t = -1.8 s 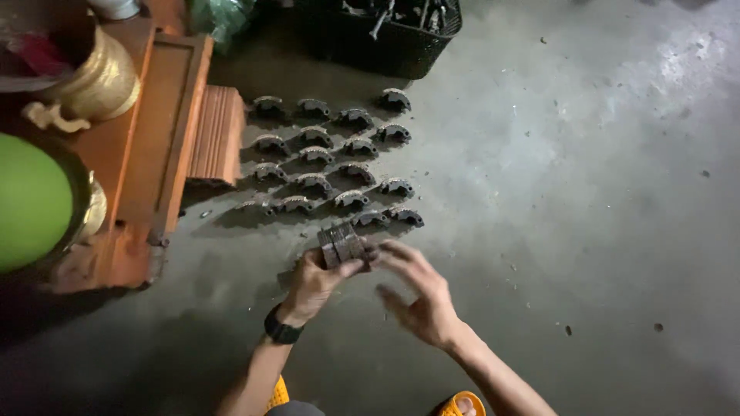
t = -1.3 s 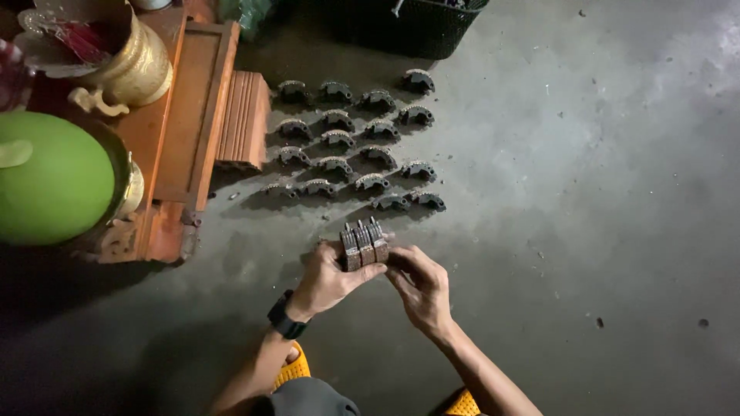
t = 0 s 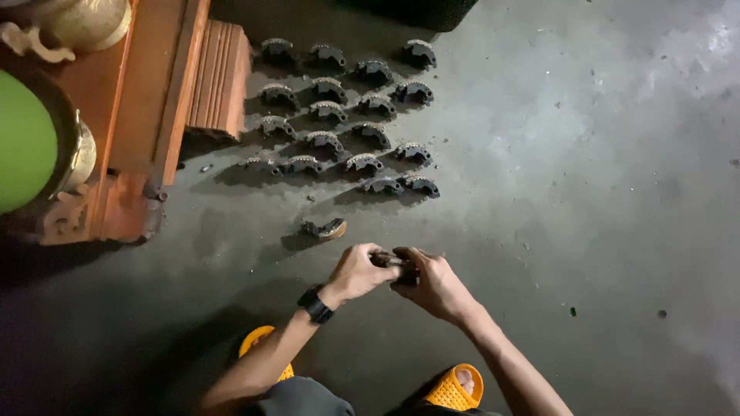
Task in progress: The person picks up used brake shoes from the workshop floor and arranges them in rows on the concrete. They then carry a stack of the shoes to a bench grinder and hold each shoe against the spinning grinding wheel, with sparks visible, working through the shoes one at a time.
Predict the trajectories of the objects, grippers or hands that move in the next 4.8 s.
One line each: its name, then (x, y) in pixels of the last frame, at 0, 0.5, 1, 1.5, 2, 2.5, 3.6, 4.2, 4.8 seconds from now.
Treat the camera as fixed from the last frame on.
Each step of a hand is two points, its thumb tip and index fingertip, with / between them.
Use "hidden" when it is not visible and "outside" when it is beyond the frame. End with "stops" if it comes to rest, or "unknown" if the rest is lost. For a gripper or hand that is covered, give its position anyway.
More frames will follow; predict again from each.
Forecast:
stack of dark worn brake shoes: (395, 266) (441, 186) (416, 119) (414, 122) (422, 126) stops
stack of grey worn brake shoes: (323, 142) (323, 142) (323, 142) (323, 142) (323, 142) (323, 142) (340, 225) (350, 217) (350, 236)
left hand: (396, 272)/(386, 263) (405, 243)/(408, 234) (392, 241)/(398, 241) (391, 238)/(396, 239) (383, 233)/(390, 233) (363, 227)/(372, 229) (316, 207)/(360, 206) (352, 243)/(363, 223) (363, 266)/(371, 237)
right hand: (394, 287)/(393, 252) (429, 190)/(427, 175) (414, 121)/(417, 121) (415, 135)/(414, 115) (338, 132)/(337, 124) (322, 124)/(326, 115) (341, 237)/(319, 213) (383, 250)/(387, 218) (372, 260)/(373, 239)

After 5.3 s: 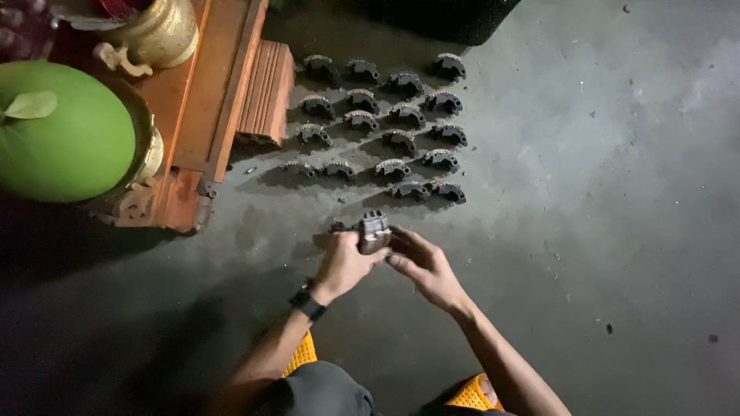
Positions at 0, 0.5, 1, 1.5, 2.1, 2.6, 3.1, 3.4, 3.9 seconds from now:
stack of grey worn brake shoes: (373, 232) (434, 265) (443, 267) outside hidden hidden hidden hidden hidden
stack of tan-lined brake shoes: (340, 229) (360, 230) (354, 209) hidden hidden hidden hidden hidden hidden
left hand: (388, 256)/(380, 245) (365, 249)/(356, 222) (365, 224)/(370, 220) outside unknown
right hand: (391, 258)/(392, 229) (427, 260)/(431, 258) (437, 262)/(442, 259) outside unknown

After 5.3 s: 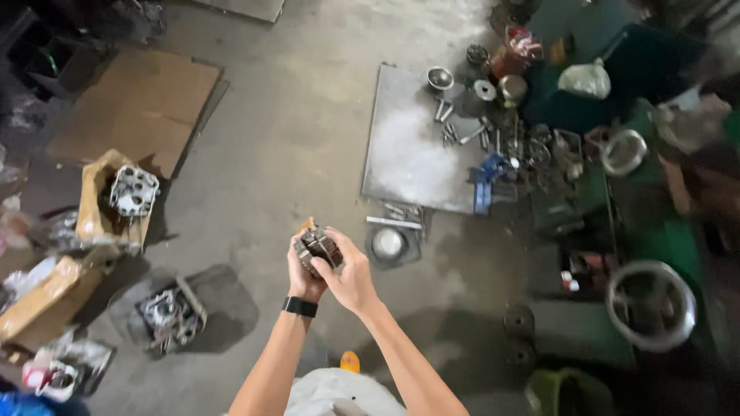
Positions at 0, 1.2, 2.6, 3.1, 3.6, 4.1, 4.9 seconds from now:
stack of grey worn brake shoes: (317, 250) outside outside outside outside outside outside
stack of tan-lined brake shoes: (306, 229) outside outside outside outside outside outside
left hand: (298, 233)/(316, 230) outside outside outside outside outside outside
right hand: (315, 261)/(327, 234) outside unknown

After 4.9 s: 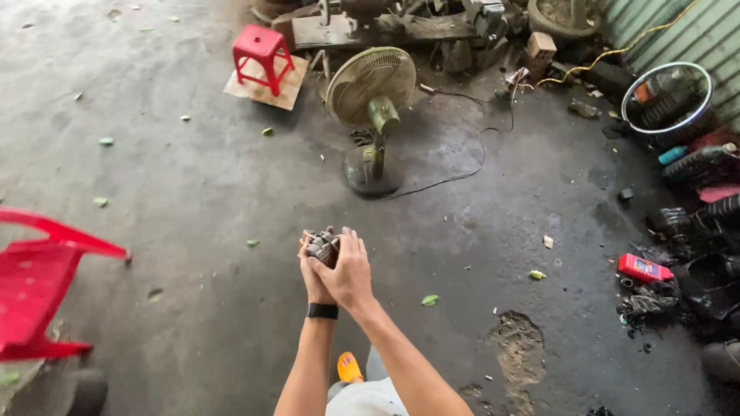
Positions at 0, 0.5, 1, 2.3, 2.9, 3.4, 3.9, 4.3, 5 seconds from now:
stack of grey worn brake shoes: (323, 247) (303, 136) (279, 86) hidden (266, 98) (259, 151) (274, 161) (284, 130) (289, 126)
stack of tan-lined brake shoes: (308, 239) (295, 118) (275, 71) hidden (269, 89) (262, 141) (274, 152) (286, 120) (292, 115)
green pedestal fan: (372, 102) (372, 102) (373, 107) (385, 116) stops
left hand: (305, 242)/(320, 232) (289, 124)/(299, 119) (270, 75)/(282, 76) unknown
right hand: (310, 261)/(340, 234) (333, 100)/(337, 103) (337, 78)/(335, 81) (330, 38)/(335, 39) (353, 65)/(351, 68) (325, 157)/(328, 163) (330, 167)/(338, 167) (363, 150)/(373, 149) (356, 155)/(366, 152)

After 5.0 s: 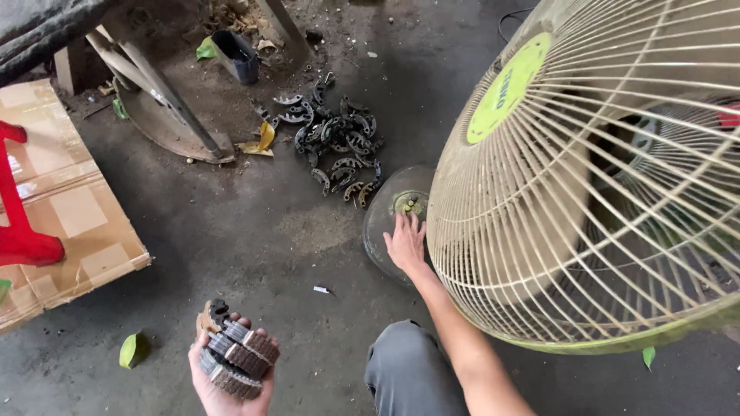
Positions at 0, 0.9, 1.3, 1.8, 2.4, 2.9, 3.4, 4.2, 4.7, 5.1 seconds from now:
stack of grey worn brake shoes: (238, 358) outside outside (135, 84) (105, 27) (114, 16) outside outside outside outside
stack of tan-lined brake shoes: (213, 319) outside outside outside outside stops
left hand: (201, 337)/(234, 317) outside outside/(322, 404) (21, 52)/(17, 75) outside (131, 26)/(162, 30) outside outside outside outside
right hand: (384, 233)/(398, 211) outside outside/(373, 390) (121, 89)/(164, 77) (85, 26)/(138, 24) outside outside outside outside outside

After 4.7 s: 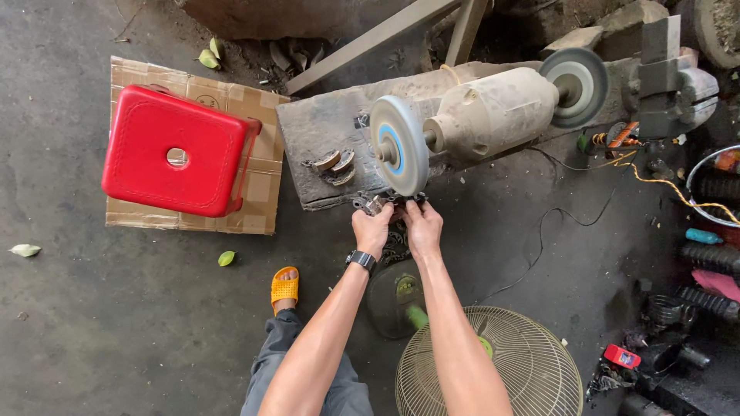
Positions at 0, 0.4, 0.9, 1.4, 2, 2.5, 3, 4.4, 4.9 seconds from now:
stack of grey worn brake shoes: (370, 205) (373, 207) (347, 233) (362, 226) (370, 207) (372, 203) (378, 202) (378, 202) (367, 202)
single curved grey brake shoe: (404, 200) (407, 199) (388, 220) (391, 223) (398, 200) (401, 196) (408, 199) (409, 199) (396, 194)
left hand: (389, 204)/(388, 210) (393, 206)/(391, 213) (365, 229)/(361, 225) (383, 227)/(385, 218) (392, 204)/(391, 202) (393, 199)/(393, 199) (400, 198)/(399, 198) (402, 199)/(402, 198) (389, 197)/(388, 200)
right hand: (411, 201)/(407, 194) (414, 200)/(408, 196) (393, 220)/(385, 214) (406, 234)/(411, 219) (413, 207)/(410, 202) (416, 201)/(415, 195) (423, 203)/(421, 197) (424, 201)/(423, 196) (412, 198)/(411, 194)

